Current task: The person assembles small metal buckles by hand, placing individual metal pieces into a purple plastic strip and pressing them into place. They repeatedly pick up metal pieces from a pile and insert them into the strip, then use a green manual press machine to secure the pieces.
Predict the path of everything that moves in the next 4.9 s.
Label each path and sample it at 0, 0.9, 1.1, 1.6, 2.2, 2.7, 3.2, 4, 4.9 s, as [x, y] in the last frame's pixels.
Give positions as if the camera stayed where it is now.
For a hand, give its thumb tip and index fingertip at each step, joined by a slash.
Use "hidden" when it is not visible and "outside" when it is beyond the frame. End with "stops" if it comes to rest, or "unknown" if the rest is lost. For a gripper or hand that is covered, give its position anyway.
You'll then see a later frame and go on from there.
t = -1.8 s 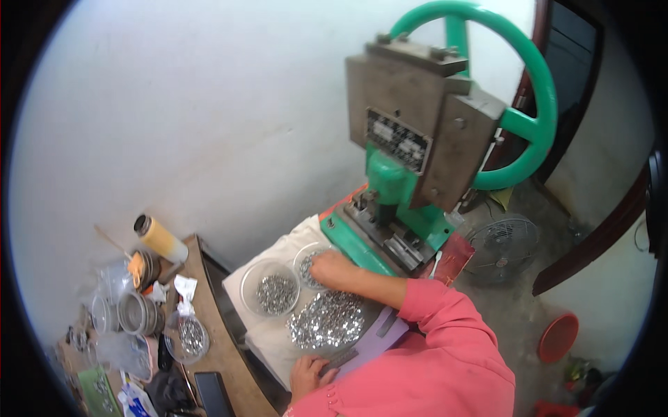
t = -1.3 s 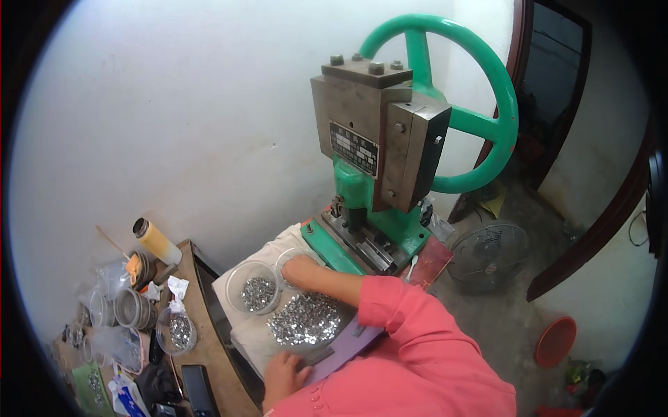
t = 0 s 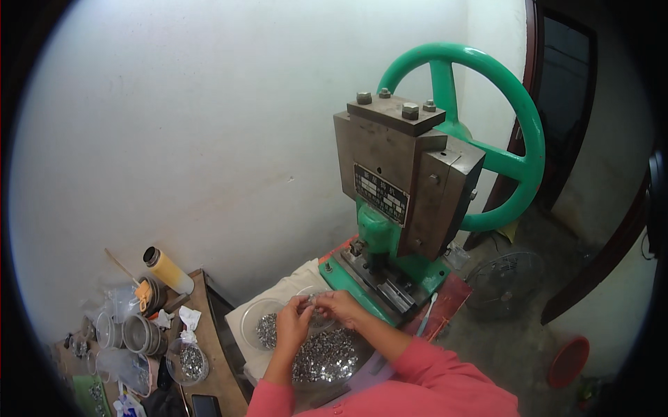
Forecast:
dark perforated metal jig bar: [333, 395] [333, 395] [333, 395] [333, 395] [333, 395] [333, 395] [324, 401] [325, 401] [317, 405]
left hand: [311, 306]/[307, 299] [322, 302]/[318, 301] [323, 299]/[317, 297] [322, 298]/[323, 296] [290, 385]/[286, 379] [333, 409]/[321, 400] [327, 412]/[313, 406] [333, 406]/[322, 404] [329, 411]/[315, 408]
right hand: [313, 300]/[311, 302] [327, 299]/[321, 297] [327, 295]/[322, 297] [325, 290]/[324, 292] [327, 303]/[329, 299] [322, 377]/[321, 374] [325, 387]/[322, 384] [331, 388]/[328, 385] [322, 401]/[321, 397]

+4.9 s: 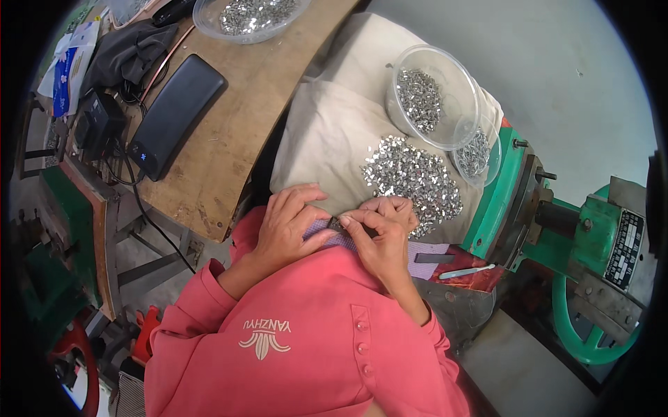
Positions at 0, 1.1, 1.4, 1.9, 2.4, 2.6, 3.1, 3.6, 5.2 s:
dark perforated metal jig bar: [336, 224] [338, 224] [339, 225] [346, 228] [351, 229] [352, 230] [353, 231] hidden [356, 232]
right hand: [342, 221]/[345, 216] [341, 223]/[347, 217] [344, 225]/[351, 218] [351, 228]/[357, 220] [357, 231]/[364, 224] [356, 229]/[363, 222] [361, 232]/[370, 225] [364, 233]/[372, 227] [375, 235]/[381, 229]

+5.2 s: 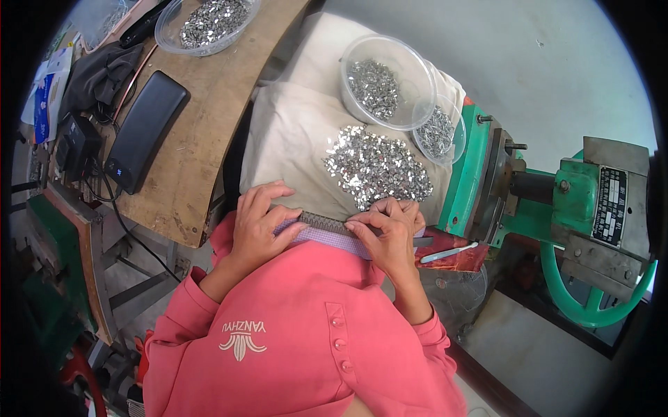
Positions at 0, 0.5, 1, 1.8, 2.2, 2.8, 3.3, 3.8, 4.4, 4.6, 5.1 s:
dark perforated metal jig bar: [327, 224] [327, 224] [328, 224] [327, 225] [327, 227] [318, 226] [321, 228] [317, 225] [345, 226] [345, 226] [318, 226]
flat gray metal cover strip: [422, 242] [422, 242] [422, 242] [422, 242] [422, 242] [422, 242] [422, 242] [422, 242] [404, 242] stops
left hand: [299, 228]/[292, 216] [300, 227]/[291, 216] [300, 226]/[291, 216] [298, 228]/[290, 216] [298, 230]/[290, 220] [290, 218]/[283, 213] [288, 219]/[283, 213] [280, 209]/[278, 204] [420, 144]/[431, 141] [355, 162]/[369, 153] [285, 230]/[286, 212]
right hand: [348, 226]/[354, 219] [352, 229]/[358, 220] [356, 230]/[360, 222] [390, 212]/[396, 212] [435, 152]/[440, 151] [347, 231]/[351, 224] [373, 211]/[379, 208] [446, 184]/[452, 180] [400, 252]/[413, 242] [398, 251]/[415, 236] [404, 256]/[415, 243]

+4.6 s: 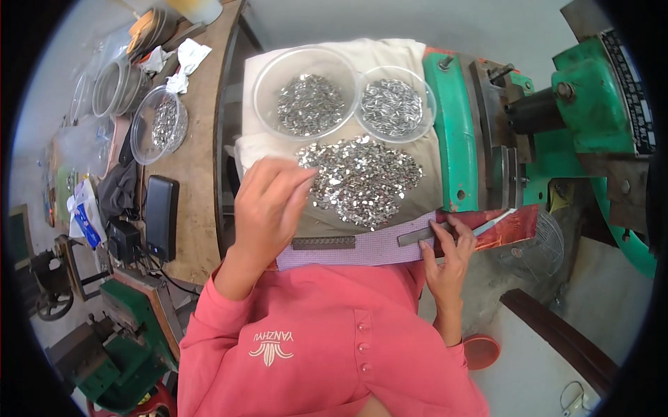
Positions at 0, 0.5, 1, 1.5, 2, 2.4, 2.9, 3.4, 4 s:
dark perforated metal jig bar: [324, 243] [329, 243] [337, 246] [337, 244] [340, 242] [331, 240] [333, 243] [338, 245] [343, 245]
flat gray metal cover strip: [422, 235] [423, 236] [422, 238] [421, 237] [418, 237] [356, 241] [335, 242] [338, 243] [346, 244]
left hand: [306, 183]/[310, 172] [299, 255]/[293, 240] [306, 255]/[300, 246] [306, 254]/[299, 246] [310, 252]/[303, 242] [301, 246]/[296, 242] [309, 245]/[300, 245] [309, 253]/[303, 240] [310, 249]/[312, 235]
right hand: [424, 244]/[435, 223] [433, 248]/[439, 230] [433, 250]/[440, 233] [432, 249]/[439, 234] [429, 250]/[437, 237] [380, 250]/[381, 234] [358, 252]/[356, 234] [365, 254]/[371, 238] [371, 256]/[375, 241]

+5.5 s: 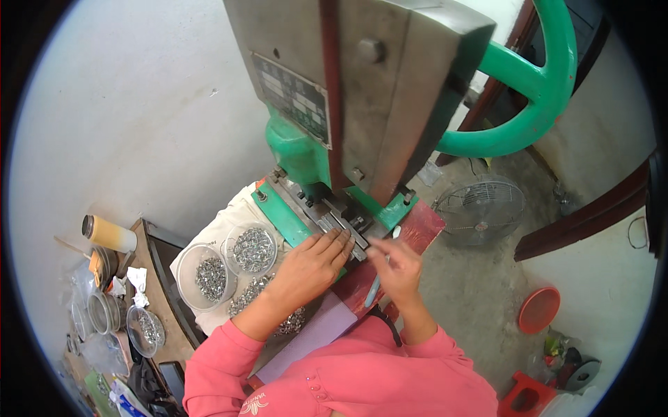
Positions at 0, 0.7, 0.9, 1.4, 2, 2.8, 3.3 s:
dark perforated metal jig bar: [344, 236] [347, 235] [345, 237] [350, 237] [334, 212] [329, 203] [331, 205]
flat gray metal cover strip: [348, 232] [349, 233] [347, 235] [352, 235] [335, 210] [330, 201] [332, 203]
green press handwheel: [464, 52] [464, 52] [464, 52] [467, 26] [479, 14] [472, 10] [473, 12]
left hand: [332, 265]/[350, 238] [342, 270]/[342, 232] [352, 270]/[319, 221] [360, 263]/[325, 220] [349, 227]/[313, 191] [347, 222]/[309, 183] [345, 222]/[308, 184]
right hand: [369, 253]/[372, 237] [360, 218]/[363, 216] [412, 204]/[428, 180] [559, 119]/[544, 100] outside [578, 53]/[566, 50] [577, 73]/[569, 64]

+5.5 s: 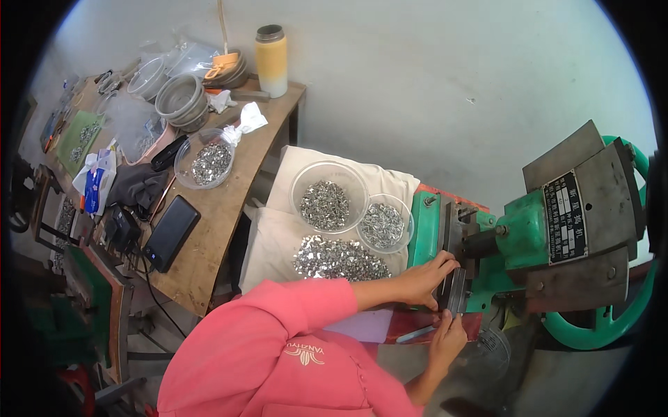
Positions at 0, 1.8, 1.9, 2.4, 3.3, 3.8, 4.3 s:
dark perforated metal jig bar: [454, 291] [326, 254] [322, 269] [311, 310] [298, 298] stops
flat gray metal cover strip: [457, 292] [394, 325] [399, 325] [401, 321] [383, 313] stops
left hand: [431, 309]/[457, 266] [320, 267]/[332, 262] [324, 310]/[331, 309] [305, 322]/[310, 308] [297, 285]/[299, 279] [304, 284]/[303, 280] [292, 292]/[289, 288]
right hand: [446, 310]/[445, 320] [416, 324]/[411, 326] [421, 327]/[417, 329] [412, 324]/[422, 320] [312, 304]/[314, 301] [382, 251]/[384, 247] [321, 293]/[320, 286]

